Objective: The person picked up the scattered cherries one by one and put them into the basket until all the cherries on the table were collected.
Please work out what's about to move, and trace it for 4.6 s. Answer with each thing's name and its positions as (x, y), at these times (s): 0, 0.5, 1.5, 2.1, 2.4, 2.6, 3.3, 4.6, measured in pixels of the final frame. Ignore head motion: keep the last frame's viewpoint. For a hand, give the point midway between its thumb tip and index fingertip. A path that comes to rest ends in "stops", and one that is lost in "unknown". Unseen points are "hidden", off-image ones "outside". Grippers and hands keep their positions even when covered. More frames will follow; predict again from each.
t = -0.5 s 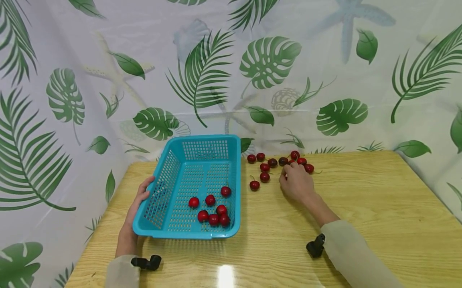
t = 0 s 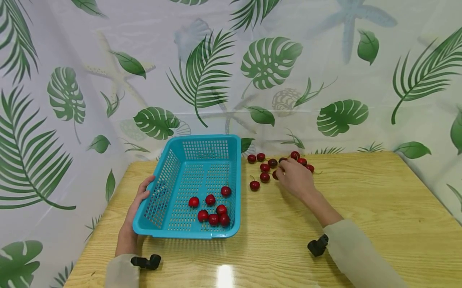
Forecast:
red cherry: (276, 175) (250, 170) hidden hidden hidden (211, 213) (209, 212) (212, 210)
right hand: (281, 168) (257, 163) (215, 202) (223, 205) (224, 203) (224, 202) (225, 207) (219, 185)

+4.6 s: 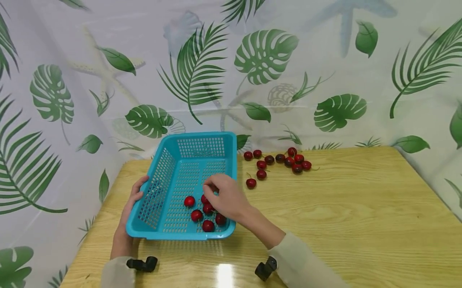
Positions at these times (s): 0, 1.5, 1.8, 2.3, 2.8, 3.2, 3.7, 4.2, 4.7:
right hand: (214, 184) (296, 165) (299, 170) (298, 167) (300, 164) (301, 165) (310, 168) (313, 170) (311, 178)

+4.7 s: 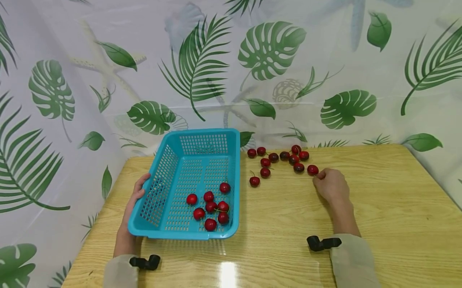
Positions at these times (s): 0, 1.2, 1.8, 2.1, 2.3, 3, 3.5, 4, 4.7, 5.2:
red cherry: (313, 170) (313, 168) (280, 151) (237, 170) (208, 195) (193, 212) (202, 226) (198, 226) stops
right hand: (316, 177) (317, 184) (286, 170) (253, 188) (231, 204) (219, 221) stops

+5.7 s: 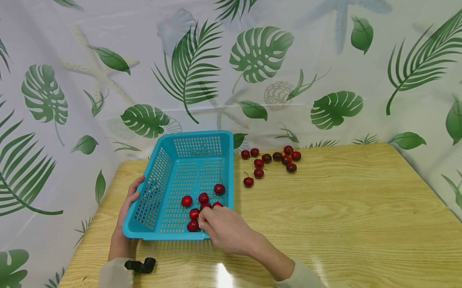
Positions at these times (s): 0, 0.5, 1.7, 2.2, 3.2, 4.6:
red cherry: (248, 182) (248, 182) (248, 182) (248, 182) (248, 183) (214, 159)
right hand: (212, 220) (223, 197) (260, 178) (247, 172) (253, 167) (230, 150)

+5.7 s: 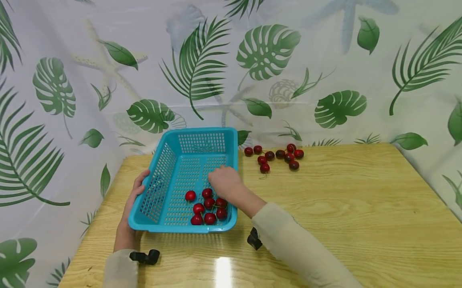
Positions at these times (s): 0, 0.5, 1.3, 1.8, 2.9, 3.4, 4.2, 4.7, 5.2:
right hand: (226, 181) (226, 181) (220, 164) (227, 156) (261, 158) (263, 161) (270, 159) (270, 163) (277, 176)

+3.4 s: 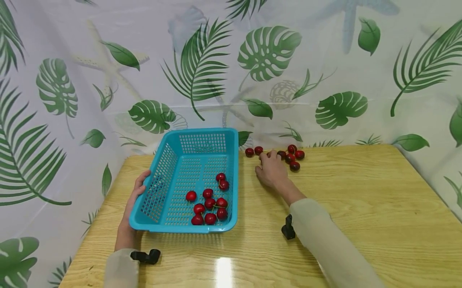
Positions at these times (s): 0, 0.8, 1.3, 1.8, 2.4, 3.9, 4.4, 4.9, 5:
red cherry: hidden hidden (268, 171) (268, 174) (270, 178) (273, 170) (242, 160) (207, 175) (201, 180)
right hand: (264, 161) (271, 160) (271, 163) (278, 177) (284, 179) (279, 173) (252, 164) (222, 178) (216, 183)

